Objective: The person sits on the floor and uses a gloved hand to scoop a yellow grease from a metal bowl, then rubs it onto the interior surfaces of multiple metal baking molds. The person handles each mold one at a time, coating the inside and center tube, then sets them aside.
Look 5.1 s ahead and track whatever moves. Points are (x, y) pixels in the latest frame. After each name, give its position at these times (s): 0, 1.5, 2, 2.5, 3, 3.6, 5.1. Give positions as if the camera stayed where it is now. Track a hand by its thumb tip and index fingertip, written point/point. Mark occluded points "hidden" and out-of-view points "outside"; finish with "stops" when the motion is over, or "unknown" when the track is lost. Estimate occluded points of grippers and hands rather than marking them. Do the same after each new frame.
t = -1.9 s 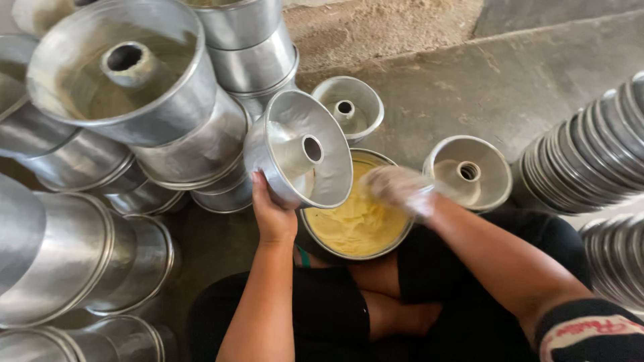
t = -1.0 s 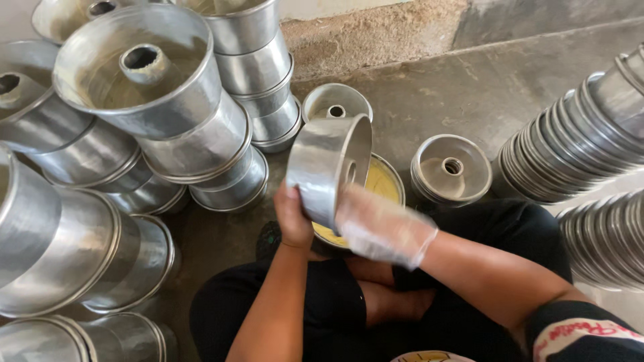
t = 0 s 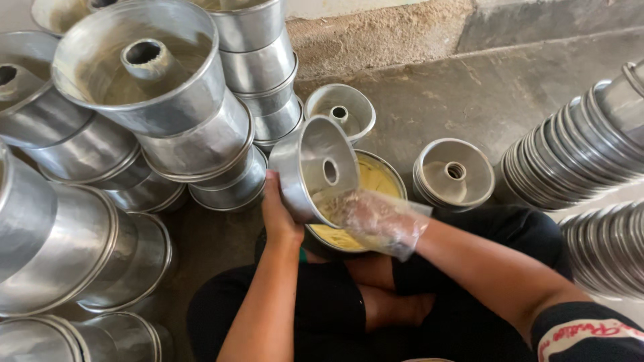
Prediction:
metal tube cake mold: (315, 171) (326, 172) (361, 166) (364, 169) (367, 171) (342, 154) (346, 88)
left hand: (265, 175)/(284, 162) (279, 180)/(302, 168) (316, 182)/(336, 168) (357, 215)/(347, 181) (365, 215)/(351, 183) (326, 161)/(331, 153) (374, 109)/(352, 91)
right hand: (331, 218)/(316, 209) (320, 208)/(306, 195) (336, 161)/(320, 153) (346, 162)/(329, 153) (357, 156)/(341, 144) (398, 103)/(380, 87) (386, 111)/(388, 114)

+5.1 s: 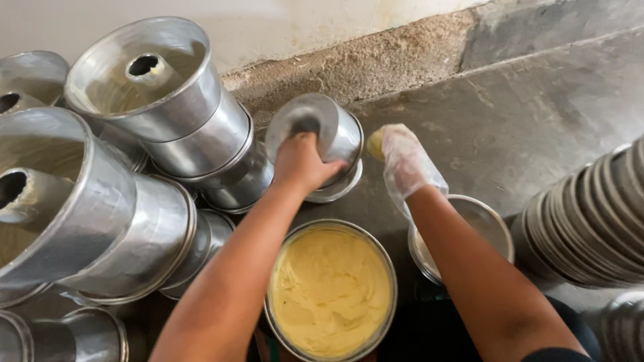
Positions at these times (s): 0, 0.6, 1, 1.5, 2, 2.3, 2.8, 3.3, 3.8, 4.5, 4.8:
metal tube cake mold: (314, 136) (321, 147) (312, 150) stops
metal tube cake mold: (468, 233) (468, 233) (468, 233) (450, 226) (430, 213) (434, 224) outside outside outside (275, 350) (297, 347)
left hand: (345, 164)/(318, 143) (344, 184)/(328, 157) (374, 171)/(368, 156) (403, 212)/(395, 197) (389, 186)/(383, 183) (399, 215)/(379, 219) (277, 335)/(309, 312) outside/(301, 361) outside (257, 311)/(283, 291) (288, 345)/(299, 313)
right hand: (369, 151)/(373, 153) (377, 168)/(379, 168) (434, 137)/(422, 137) (484, 188)/(470, 181) (480, 172)/(466, 167) (461, 184)/(444, 176) outside/(294, 355) outside outside (288, 333)/(268, 315) (303, 266)/(284, 253)

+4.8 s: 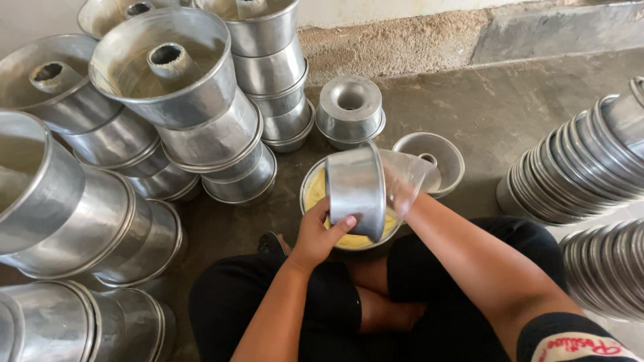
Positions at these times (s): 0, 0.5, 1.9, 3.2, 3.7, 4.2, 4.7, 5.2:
metal tube cake mold: (356, 191) (338, 197) (317, 192) (329, 185) (321, 170) (296, 170) (328, 159) (316, 161)
metal bowl of yellow grease: (350, 201) (350, 201) (350, 201) (350, 201) (350, 201) (358, 198) (395, 182) (397, 182)
left hand: (338, 209)/(343, 198) (326, 204)/(332, 196) (283, 192)/(303, 182) (304, 193)/(323, 187) (323, 196)/(321, 183) (268, 190)/(282, 178) (283, 186)/(294, 178) (290, 193)/(301, 182)
right hand: (355, 155)/(339, 149) (352, 155)/(335, 153) (326, 227)/(316, 228) (340, 187)/(327, 180) (362, 167)/(354, 160) (387, 185)/(376, 179) (424, 175)/(416, 169) (424, 173)/(419, 170)

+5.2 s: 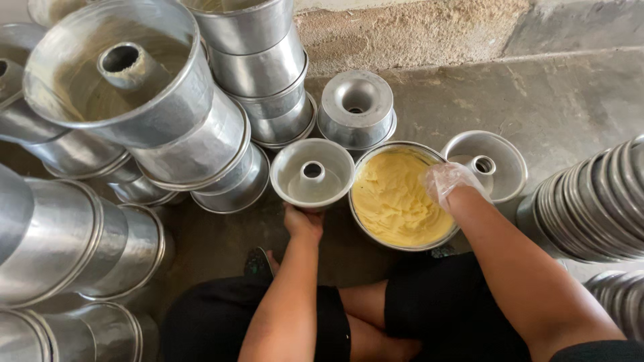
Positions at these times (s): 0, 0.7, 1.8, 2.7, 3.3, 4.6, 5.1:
metal tube cake mold: (312, 174) (307, 188) stops
metal tube cake mold: (484, 166) (484, 166) (373, 168) (321, 170) (324, 173) (361, 206) (358, 206)
left hand: (286, 200)/(299, 188) (289, 202)/(284, 196) (348, 187)/(356, 176) (270, 180)/(291, 162) (275, 183)/(296, 168) (350, 217)/(355, 203) (315, 191)/(345, 191)
right hand: (436, 188)/(431, 184) (434, 179)/(427, 175) (428, 166)/(411, 158) (427, 146)/(409, 151) (421, 145)/(400, 144) (363, 214)/(350, 195) (358, 228)/(351, 198)

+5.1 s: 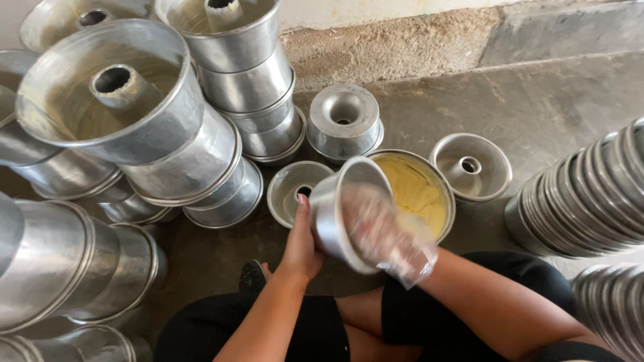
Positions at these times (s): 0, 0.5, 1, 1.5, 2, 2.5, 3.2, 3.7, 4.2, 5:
metal tube cake mold: (350, 213) (383, 203) (384, 222) (373, 217) (349, 219) (345, 222) (335, 171) (295, 180) (302, 183) (282, 184)
left hand: (309, 199)/(338, 198) (370, 249)/(361, 210) (382, 272)/(370, 231) (371, 254)/(364, 226) (306, 206)/(329, 204) (316, 243)/(334, 214) (337, 235)/(329, 206) (312, 212)/(302, 175) (316, 209)/(314, 176) (434, 144)/(432, 146)
right hand: (352, 232)/(343, 204) (382, 205)/(366, 189) (388, 204)/(367, 196) (365, 220)/(351, 198) (358, 255)/(345, 237) (391, 203)/(371, 200) (467, 142)/(436, 128) (399, 175)/(394, 166) (395, 170)/(387, 161) (471, 154)/(472, 149)

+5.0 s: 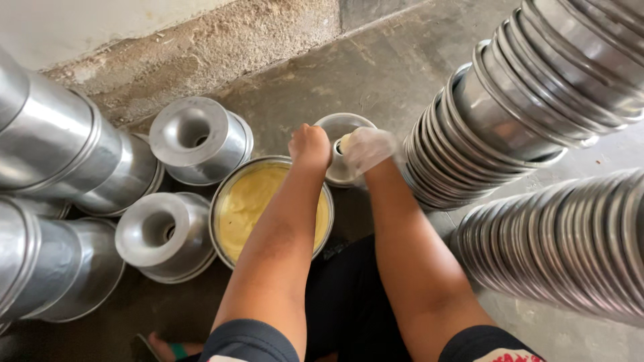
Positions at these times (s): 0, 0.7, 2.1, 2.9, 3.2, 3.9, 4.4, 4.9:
metal tube cake mold: (342, 148) (356, 143) (272, 168) (211, 194) (219, 213) (198, 251) (233, 204) (273, 166)
metal tube cake mold: hidden hidden (224, 175) (155, 205) (161, 232) (150, 274) (134, 270) (213, 319)
left hand: (314, 136)/(315, 137) (316, 121)/(316, 121) (238, 194)/(224, 175) (160, 236)/(150, 206) (197, 302)/(150, 233) (152, 288)/(155, 257) (86, 302)/(105, 275) (170, 292)/(187, 286)
right hand: (349, 138)/(351, 131) (347, 142)/(352, 136) (292, 168)/(277, 156) (237, 204)/(233, 182) (244, 213)/(231, 191) (206, 252)/(200, 236) (264, 196)/(257, 186) (289, 150)/(285, 146)

